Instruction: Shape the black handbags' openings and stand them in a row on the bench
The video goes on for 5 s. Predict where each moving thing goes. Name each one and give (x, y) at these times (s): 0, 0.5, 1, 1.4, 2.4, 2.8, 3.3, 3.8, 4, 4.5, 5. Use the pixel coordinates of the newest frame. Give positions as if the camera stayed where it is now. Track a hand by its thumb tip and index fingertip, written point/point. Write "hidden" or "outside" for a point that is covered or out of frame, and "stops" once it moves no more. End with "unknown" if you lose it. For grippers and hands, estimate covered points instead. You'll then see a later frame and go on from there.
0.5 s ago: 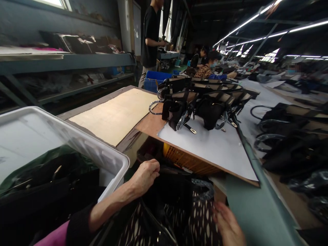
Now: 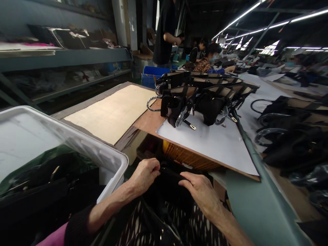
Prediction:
black handbag with plastic-wrapped handles: (168, 200) (166, 198) (164, 200) (192, 195) (168, 220) (169, 217) (170, 218) (168, 216) (168, 216) (166, 215) (167, 213)
left hand: (156, 172)/(157, 175) (157, 172)/(158, 175) (155, 175)/(157, 175) (161, 164)/(157, 150) (135, 196)/(148, 194) (163, 187)/(175, 170) (173, 181)/(174, 184) (172, 177)/(172, 180) (172, 177)/(172, 180) (172, 176)/(172, 181) (165, 185)/(169, 175)
right hand: (181, 179)/(178, 181) (178, 176)/(179, 182) (166, 174)/(163, 176) (186, 164)/(188, 169) (198, 191)/(204, 197) (190, 187)/(198, 194) (190, 187)/(199, 194) (184, 189)/(194, 191) (183, 182)/(186, 183) (179, 177)/(180, 182) (181, 180)/(186, 184)

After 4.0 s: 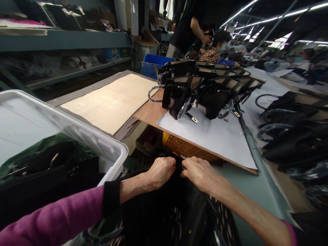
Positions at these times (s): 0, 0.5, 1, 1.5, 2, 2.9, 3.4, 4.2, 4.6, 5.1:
left hand: (173, 168)/(173, 170) (172, 167)/(173, 172) (165, 175)/(169, 166) (170, 171)/(172, 173) (170, 171)/(172, 176) (167, 169)/(170, 172) (159, 177)/(162, 161) (164, 171)/(166, 173) (166, 173)/(164, 173) (153, 180)/(156, 179)
right hand: (184, 173)/(187, 174) (180, 168)/(181, 172) (182, 171)/(187, 175) (181, 170)/(187, 173) (180, 171)/(179, 169) (175, 167)/(176, 170) (177, 171)/(175, 174) (177, 172)/(178, 175) (169, 174)/(170, 175) (171, 172)/(176, 177)

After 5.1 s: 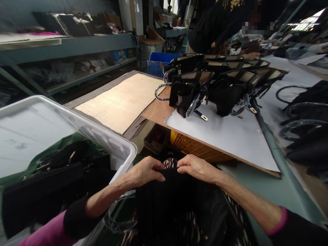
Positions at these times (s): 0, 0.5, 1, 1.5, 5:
black handbag with plastic-wrapped handles: (177, 202) (176, 203) (174, 202) (178, 199) (235, 92)
black handbag with plastic-wrapped handles: (55, 190) (55, 190) (55, 190) (55, 190) (263, 132)
left hand: (163, 180)/(165, 178) (164, 179)/(164, 179) (154, 179)/(153, 182) (151, 179)/(149, 184) (226, 154)/(222, 143)
right hand: (180, 172)/(186, 177) (172, 176)/(172, 180) (174, 176)/(180, 180) (191, 172)/(199, 177) unknown

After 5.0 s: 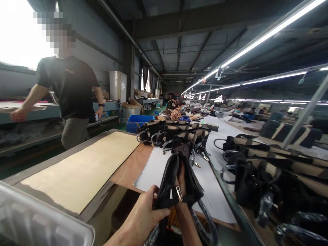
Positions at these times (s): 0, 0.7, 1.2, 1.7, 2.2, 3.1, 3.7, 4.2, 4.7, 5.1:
black handbag with plastic-wrapped handles: (177, 188) (167, 195) (167, 196) (158, 238) outside outside outside outside outside outside
left hand: (166, 211)/(165, 200) (162, 212)/(162, 197) (169, 226)/(162, 199) (106, 227)/(106, 210) (133, 231)/(141, 206) outside outside outside outside outside

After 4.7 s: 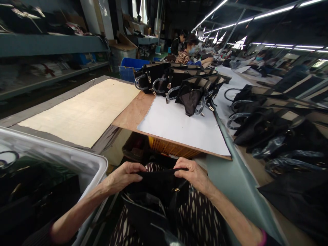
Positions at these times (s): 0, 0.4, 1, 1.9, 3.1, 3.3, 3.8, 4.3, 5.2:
black handbag with plastic-wrapped handles: (156, 198) (156, 200) (153, 201) (149, 207) (175, 187) (166, 195) (162, 204) (159, 199) (161, 195)
left hand: (144, 180)/(147, 176) (142, 181)/(146, 175) (141, 186)/(149, 175) (142, 183)/(142, 186) (156, 200)/(157, 176) (140, 198)/(149, 180) (134, 215)/(142, 189) (133, 192)/(138, 178) (132, 174)/(141, 173)
right hand: (176, 173)/(175, 175) (173, 171)/(174, 176) (165, 172)/(167, 178) (150, 177)/(152, 180) (197, 164)/(197, 170) (196, 177)/(193, 183) (184, 192)/(179, 195) (182, 188)/(179, 192) (184, 185)/(181, 191)

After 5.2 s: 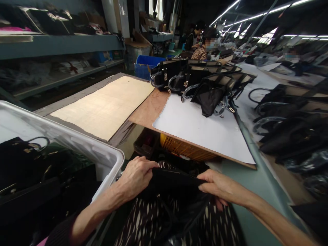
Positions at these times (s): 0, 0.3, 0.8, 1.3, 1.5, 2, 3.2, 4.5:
black handbag with plastic-wrapped handles: (179, 196) (180, 196) (178, 194) (182, 194) (174, 186) (163, 188) (161, 190) (166, 196)
left hand: (150, 171)/(158, 170) (159, 174)/(172, 171) (170, 169)/(174, 168) (180, 173)/(182, 176) (178, 171)/(179, 173) (170, 170)/(177, 171) (179, 165)/(176, 170) (156, 179)/(146, 188)
right hand: (203, 190)/(200, 196) (205, 191)/(202, 196) (205, 190)/(202, 195) (203, 186)/(203, 191) (201, 173)/(202, 179) (184, 163)/(185, 168) (186, 158)/(180, 163) (189, 169)/(184, 163)

